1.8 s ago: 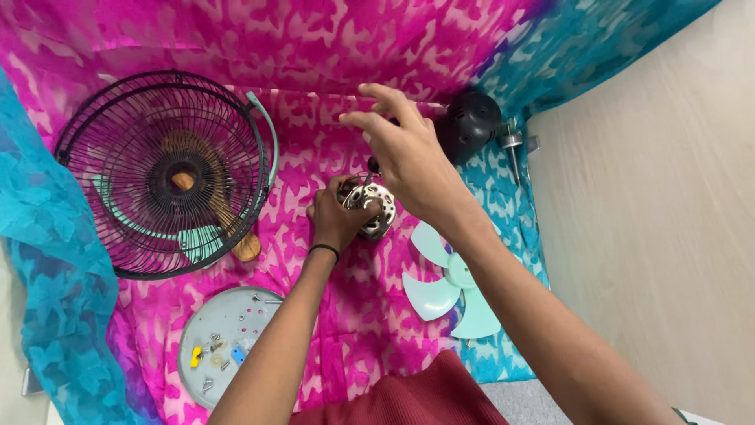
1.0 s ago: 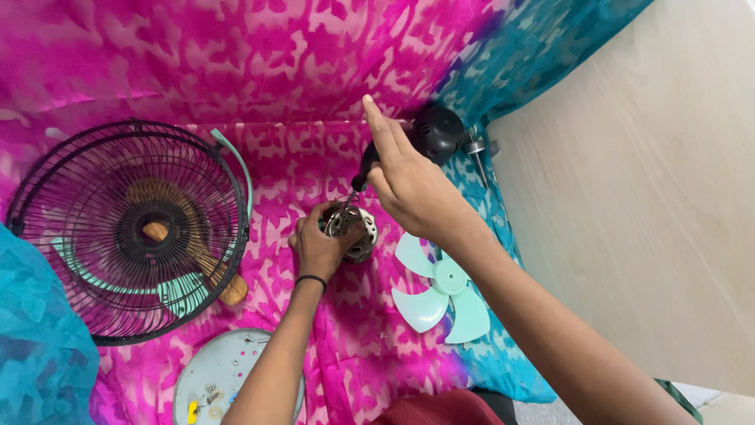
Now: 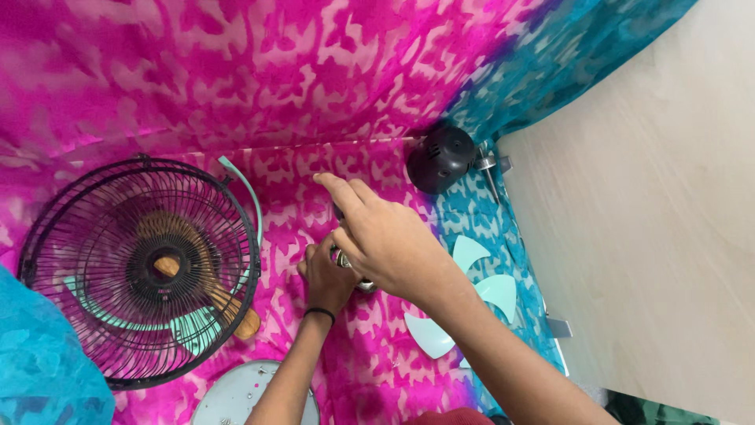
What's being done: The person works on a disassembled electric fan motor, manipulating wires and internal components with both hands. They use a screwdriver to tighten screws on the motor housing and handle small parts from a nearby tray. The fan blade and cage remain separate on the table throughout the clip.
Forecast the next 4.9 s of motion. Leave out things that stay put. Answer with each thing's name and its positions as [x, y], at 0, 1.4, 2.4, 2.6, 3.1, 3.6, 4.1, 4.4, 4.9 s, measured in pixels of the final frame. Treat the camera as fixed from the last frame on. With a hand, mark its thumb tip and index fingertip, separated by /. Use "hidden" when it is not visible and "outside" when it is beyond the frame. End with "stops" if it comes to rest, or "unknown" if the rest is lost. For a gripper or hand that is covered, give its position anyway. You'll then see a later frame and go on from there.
black-handled screwdriver: [339, 214] [380, 228] [373, 241] [371, 238] [376, 258] [382, 243] [374, 243] [378, 238] [388, 236]
left hand: [372, 262]/[348, 235] [374, 268]/[351, 237] [375, 261]/[352, 234] [373, 263]/[354, 236] [371, 268]/[357, 237] [379, 261]/[356, 234] [389, 262]/[359, 233] [388, 259]/[359, 234] [386, 269]/[371, 241]
right hand: [335, 230]/[324, 172] [375, 210]/[373, 156] [350, 213]/[387, 208] [360, 233]/[385, 216] [391, 260]/[368, 251] [373, 231]/[406, 225] [384, 242]/[377, 234] [377, 217]/[394, 216] [402, 234]/[383, 232]

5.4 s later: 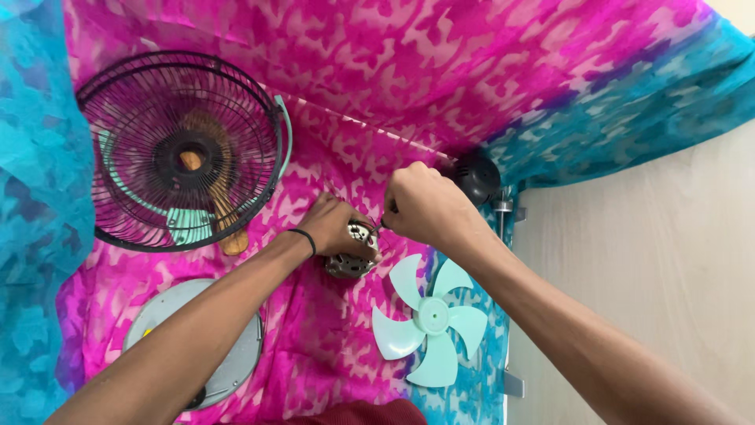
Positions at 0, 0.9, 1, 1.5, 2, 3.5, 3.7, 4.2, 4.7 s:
metal fan motor: [353, 248] [371, 260] stops
black-handled screwdriver: [387, 220] [422, 322] [430, 311] [427, 297] [428, 297] [423, 290] [422, 290] [409, 288] [414, 293]
left hand: [373, 262]/[369, 236] [390, 266]/[386, 236] [388, 267]/[382, 238] [390, 264]/[379, 241] [392, 264]/[380, 241] [394, 262]/[384, 239] [392, 264]/[382, 238] stops
right hand: [397, 211]/[397, 208] [415, 334]/[430, 322] [422, 327]/[438, 314] [413, 308]/[436, 301] [412, 308]/[434, 300] [407, 302]/[429, 291] [407, 303]/[429, 292] [396, 307]/[420, 290] [401, 313]/[423, 295]

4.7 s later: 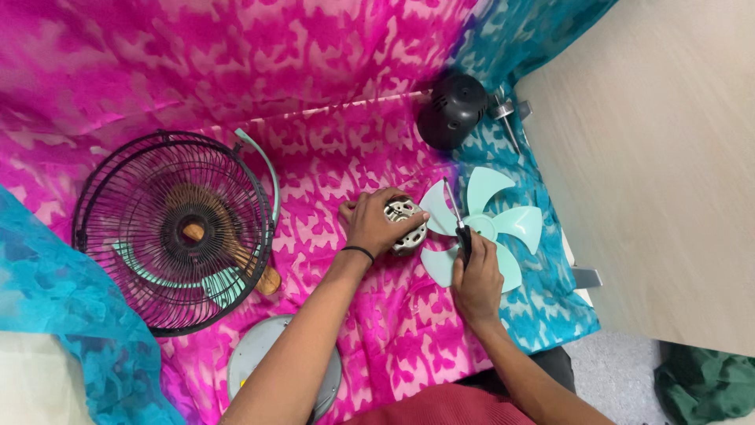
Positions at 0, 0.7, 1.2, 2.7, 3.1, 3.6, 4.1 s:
black-handled screwdriver: [462, 230] [464, 228] [442, 228] [456, 223] [476, 231] [482, 264] [490, 262]
left hand: [429, 221]/[406, 201] [429, 219]/[406, 197] [428, 217]/[403, 195] [433, 217]/[402, 189] [385, 230]/[360, 211] [332, 315]/[327, 305] [321, 347]/[318, 334]
right hand: [459, 254]/[472, 228] [460, 251]/[475, 226] [446, 255]/[455, 227] [453, 249]/[466, 223] [474, 257]/[486, 233] [472, 278]/[475, 248] [484, 293]/[483, 271]

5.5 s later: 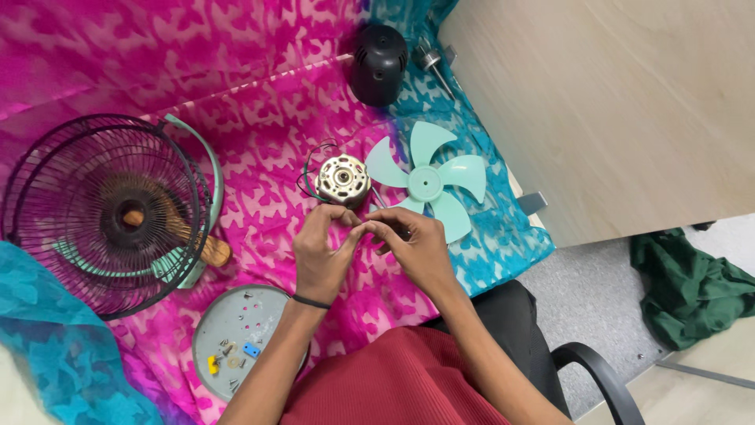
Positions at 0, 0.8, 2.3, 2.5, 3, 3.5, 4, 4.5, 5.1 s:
metal fan motor: [342, 182] [344, 193] [329, 221] stops
long thin motor screw: [363, 223] [369, 197] [345, 212] [343, 213] [348, 211] [346, 213] [341, 214] [343, 216] hidden
left hand: [361, 226]/[346, 216] [361, 214]/[342, 165] [349, 240]/[320, 199] [350, 238]/[319, 200] [350, 236]/[321, 204] [349, 237]/[311, 206] [348, 241]/[321, 211] stops
right hand: [373, 224]/[367, 217] [380, 194]/[383, 197] [351, 217]/[346, 214] [350, 212]/[346, 214] [356, 214]/[356, 207] [353, 210]/[353, 202] [345, 213]/[345, 205] [345, 217]/[344, 213] [348, 291]/[352, 285]

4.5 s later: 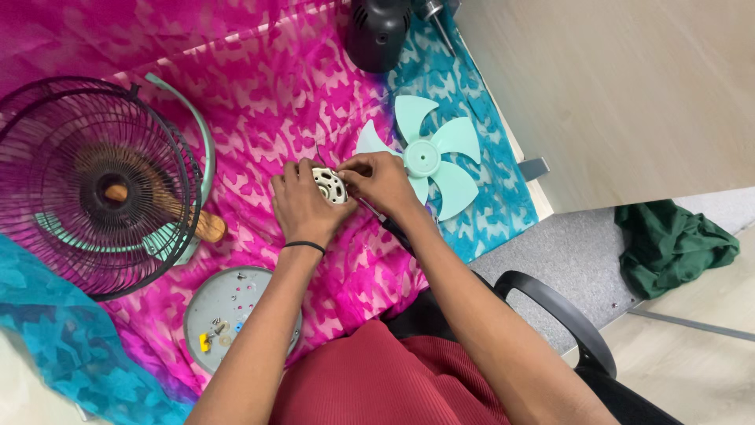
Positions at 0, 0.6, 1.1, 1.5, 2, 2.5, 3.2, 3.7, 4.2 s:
metal fan motor: [327, 187] [326, 184] [347, 189] [344, 190] [345, 186] [342, 190] stops
left hand: [349, 203]/[314, 170] [350, 200]/[313, 166] [370, 204]/[329, 155] [368, 205]/[352, 165] [370, 200]/[356, 166] [365, 208]/[353, 170] [365, 214]/[354, 176] [370, 216]/[357, 176] [363, 216]/[352, 173]
right hand: [342, 174]/[340, 170] [349, 254]/[353, 248] [276, 317]/[252, 303] [263, 309]/[256, 299] [260, 306]/[253, 295] [266, 303]/[262, 291] [273, 309]/[266, 294] [283, 303]/[272, 290] [344, 305]/[342, 294]

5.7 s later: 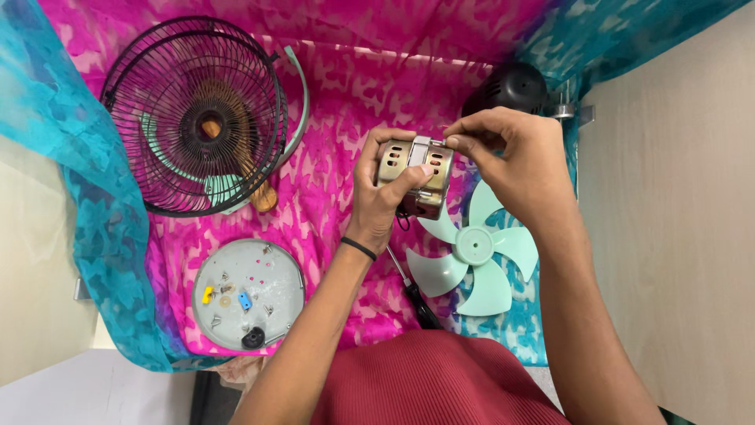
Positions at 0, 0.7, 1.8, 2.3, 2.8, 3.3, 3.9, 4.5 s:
metal fan motor: [414, 174] [415, 180] [417, 222] [415, 241] [415, 233] [425, 236] [426, 239] [416, 243]
long thin motor screw: [436, 143] [437, 155] [437, 201] [435, 223] [437, 213] [446, 219] [455, 226] [448, 228]
left hand: [424, 169]/[410, 138] [428, 174]/[413, 146] [430, 222]/[416, 194] [429, 246]/[414, 221] [428, 233]/[416, 208] [440, 242]/[426, 213] [440, 243]/[432, 216] [429, 245]/[421, 219]
right hand: [452, 140]/[454, 125] [455, 156]/[446, 145] [445, 198]/[440, 198] [441, 220]/[442, 226] [443, 219]/[441, 214] [456, 218]/[454, 219] [462, 225]/[461, 224] [457, 228]/[456, 226]

